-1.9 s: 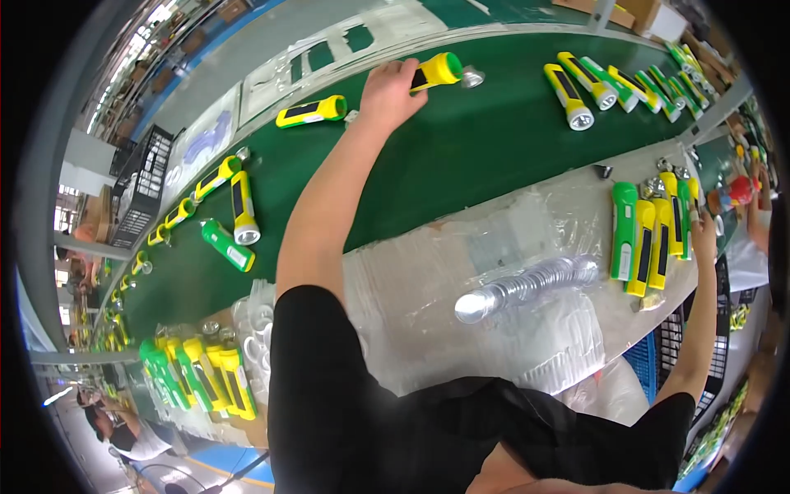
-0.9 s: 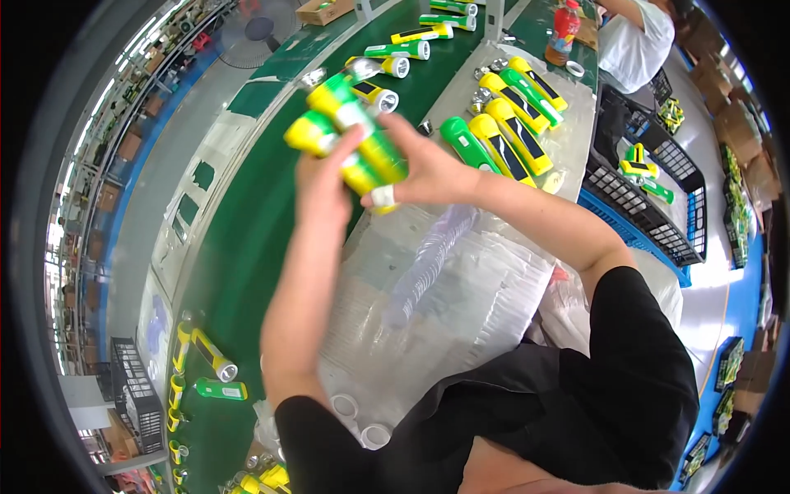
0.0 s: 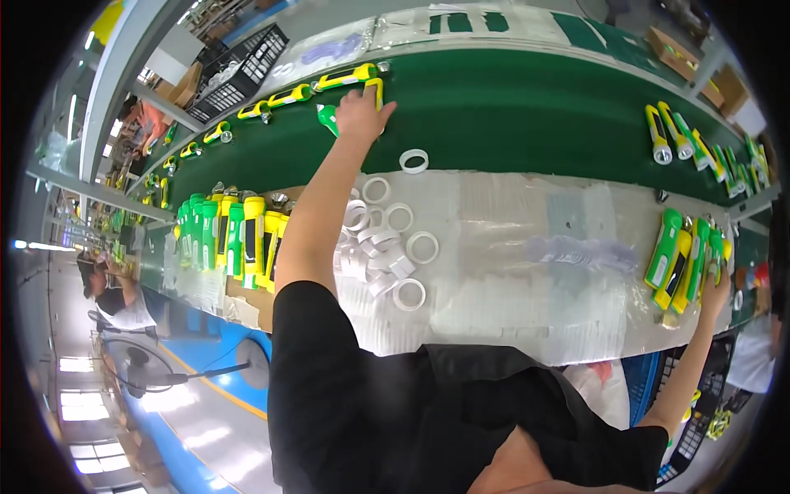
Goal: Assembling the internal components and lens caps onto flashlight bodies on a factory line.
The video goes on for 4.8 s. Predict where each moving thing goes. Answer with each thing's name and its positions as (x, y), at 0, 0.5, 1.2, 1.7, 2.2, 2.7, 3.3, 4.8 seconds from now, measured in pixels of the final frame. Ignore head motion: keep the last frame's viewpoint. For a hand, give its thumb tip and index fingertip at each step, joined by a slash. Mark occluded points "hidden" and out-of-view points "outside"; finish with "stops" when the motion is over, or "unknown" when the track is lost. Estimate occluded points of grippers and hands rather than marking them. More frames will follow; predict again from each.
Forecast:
yellow flashlight with white rim: (374, 96) (385, 97) (411, 98) stops
green and yellow flashlight: (328, 119) (328, 119) (360, 70) (337, 88) (500, 292) (495, 349) (455, 373) (530, 346)
green and yellow flashlight: (346, 77) (346, 77) (335, 81) (328, 82) (472, 272) (468, 263) (482, 299) (482, 299)
white plastic ring: (413, 161) (413, 161) (416, 160) (462, 205) (482, 202) (500, 200) stops
left hand: (399, 107)/(378, 90) (406, 111)/(382, 102) (371, 82)/(367, 54) (359, 65)/(345, 59) (508, 270)/(508, 244) (472, 236)/(443, 239) (481, 310)/(493, 288) (527, 255)/(533, 222)
right hand: (713, 270)/(722, 262) (671, 218)/(683, 198) (423, 176)/(424, 147) (464, 222)/(470, 190) (515, 247)/(518, 228) (527, 286)/(510, 270) (440, 355)/(444, 322) (564, 302)/(547, 276)

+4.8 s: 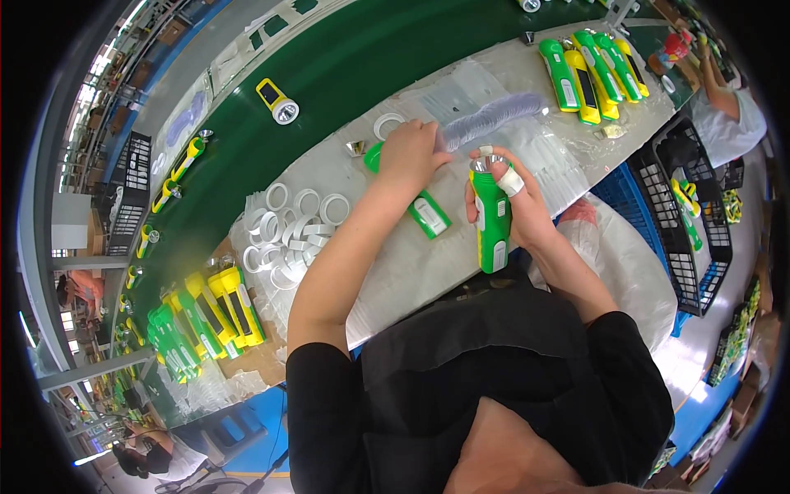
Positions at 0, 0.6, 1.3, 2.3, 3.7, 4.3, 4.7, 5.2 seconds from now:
green and yellow flashlight: (491, 212) (476, 232) (472, 168) (453, 175) (473, 169) (476, 168) stops
white plastic ring: (390, 127) (390, 127) (395, 126) (433, 143) (495, 131) (495, 133) (503, 129) (496, 123)
clear plastic lens: (439, 140) (461, 193) (470, 141) (444, 147) hidden hidden hidden hidden
left hand: (448, 160)/(433, 129) (450, 205)/(467, 175) (414, 121)/(407, 95) (446, 182)/(438, 150) (499, 167)/(492, 139) (496, 173)/(493, 144) (503, 170)/(495, 142) (496, 166)/(492, 140)
right hand: (497, 160)/(469, 155) (456, 203)/(435, 186) (459, 149)/(449, 129) (441, 160)/(433, 124) (500, 159)/(506, 120) (499, 167)/(498, 127) (500, 172)/(502, 120) (496, 154)/(501, 114)

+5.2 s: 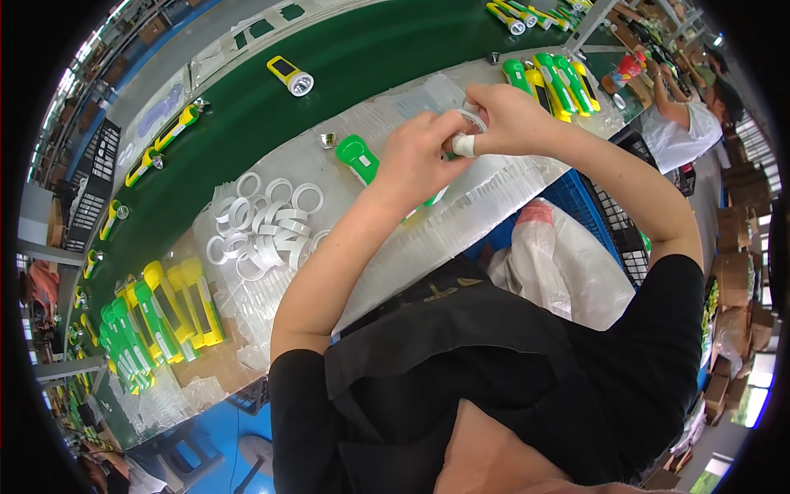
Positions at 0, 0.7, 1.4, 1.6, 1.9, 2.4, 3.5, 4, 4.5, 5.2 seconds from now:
green and yellow flashlight: (444, 167) (445, 174) (441, 168) (450, 167) (425, 121) (434, 26) stops
green and yellow flashlight: (365, 164) (365, 164) (365, 164) (365, 164) (365, 164) (365, 164) (436, 231) (473, 211) (455, 222) (402, 190)
white plastic ring: (465, 127) (462, 135) (466, 135) (489, 130) (441, 93) (458, 33) stops
clear plastic lens: hidden hidden hidden hidden hidden hidden hidden (410, 144) (434, 185) (393, 153)
left hand: (468, 157)/(467, 132) (471, 156)/(468, 134) (476, 162)/(466, 111) (477, 200)/(464, 128) (443, 152)/(426, 124) (317, 151)/(344, 129) (426, 188)/(438, 176) (421, 156)/(407, 128) (425, 194)/(434, 164) (350, 175)/(339, 142)
right hand: (469, 146)/(473, 114) (464, 150)/(471, 122) (471, 146)/(468, 116) (495, 153)/(483, 119) (447, 106)/(443, 97) (396, 72)/(412, 58) (415, 194)/(396, 180) (466, 175)/(444, 167) (440, 192)/(413, 179) (389, 156)/(367, 148)

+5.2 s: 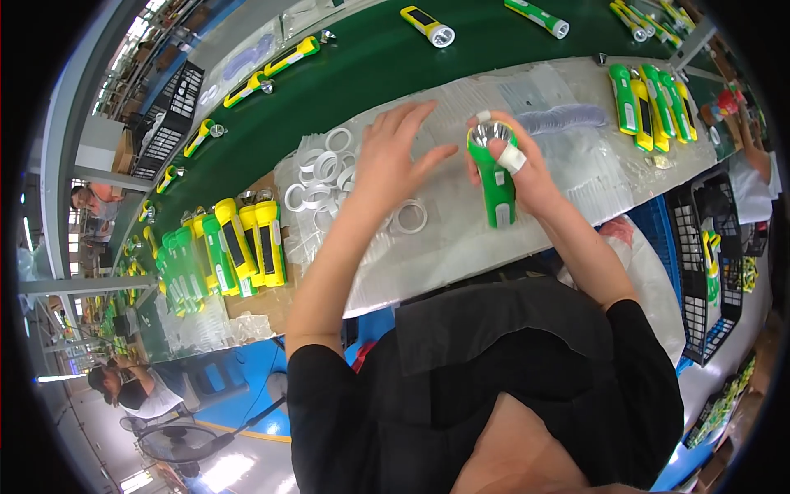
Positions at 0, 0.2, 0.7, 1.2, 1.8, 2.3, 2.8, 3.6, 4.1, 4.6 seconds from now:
green and yellow flashlight: (495, 177) (486, 157) (480, 161) (487, 167) (500, 166) (501, 167) (501, 168) stops
white plastic ring: (399, 161) (400, 161) (463, 116) (474, 127) (513, 126) (522, 119) (520, 122) stops
clear plastic lens: (491, 136) (479, 121) (468, 123) hidden hidden hidden hidden hidden hidden hidden
left hand: (443, 148)/(436, 113) (409, 174)/(420, 142) (467, 148)/(459, 124) (475, 164)/(476, 128) (527, 160)/(515, 126) (529, 156)/(520, 126) (528, 155)/(518, 126) stops
right hand: (487, 138)/(465, 125) (476, 128)/(461, 108) (459, 143)/(451, 111) (491, 147)/(477, 91) (542, 134)/(519, 113) (521, 135)/(542, 114) (519, 134)/(537, 101) (515, 136)/(537, 111) (513, 142)/(528, 103) (516, 138)/(516, 106)

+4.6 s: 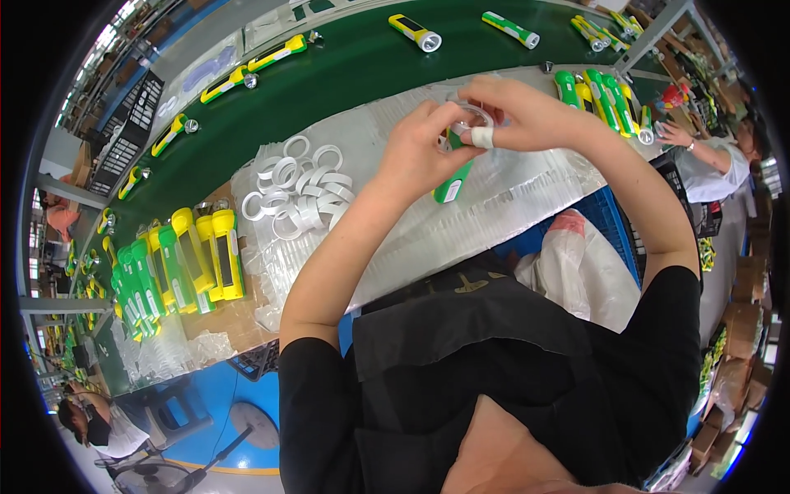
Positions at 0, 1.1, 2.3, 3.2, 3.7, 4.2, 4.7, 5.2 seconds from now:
green and yellow flashlight: (457, 165) (459, 19) (493, 21) stops
yellow and green flashlight: (278, 52) (286, 64) (476, 214) (510, 203) (480, 214) (459, 176) (443, 168) (448, 170)
white plastic ring: (473, 122) (474, 34) (504, 30) stops
white plastic ring: (378, 210) (378, 210) (378, 210) (378, 210) (378, 210) (378, 210) (414, 127) (435, 136)
clear plastic lens: hidden hidden hidden (459, 133) (464, 180) (456, 142) (434, 137) hidden
left hand: (479, 153)/(472, 121) (277, 71)/(278, 46) (464, 145)/(467, 135) (465, 145)/(458, 118) (455, 189)/(469, 164) (406, 193)/(405, 150) (418, 159)/(412, 130) (442, 169)/(441, 139)
right hand: (473, 137)/(472, 109) (470, 42)/(479, 31) (460, 219)/(447, 189) (517, 164)/(493, 152) (469, 188)/(446, 172) (459, 145)/(432, 133) (426, 150)/(418, 126) (456, 147)/(450, 103)

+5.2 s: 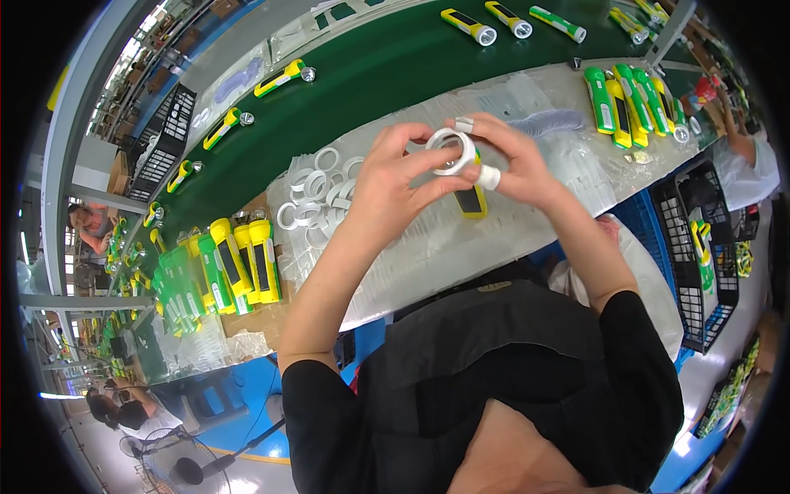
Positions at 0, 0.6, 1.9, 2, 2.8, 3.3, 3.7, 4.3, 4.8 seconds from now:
yellow and green flashlight: (468, 183) (484, 179) (461, 99) (417, 58) (452, 21) stops
yellow and green flashlight: (280, 78) (280, 78) (280, 78) (280, 78) (400, 71) (488, 211) (505, 233) (550, 208) (514, 215)
white plastic ring: (449, 151) (493, 145) (478, 80) (445, 43) (470, 28) stops
clear plastic lens: hidden hidden hidden hidden hidden hidden hidden (487, 137) (493, 181)
left hand: (460, 184)/(457, 153) (503, 181)/(491, 148) (472, 137)/(463, 99) (397, 77)/(386, 42) (410, 96)/(393, 68) (480, 179)/(492, 156) (482, 186)/(498, 180) (497, 149)/(486, 120) (484, 189)/(497, 162)
right hand: (473, 161)/(465, 114) (528, 152)/(505, 136) (467, 80)/(464, 70) (435, 34)/(439, 29) (395, 71)/(403, 66) (476, 233)/(466, 195) (480, 205)/(464, 181) (541, 171)/(521, 161) (493, 188)/(473, 173)

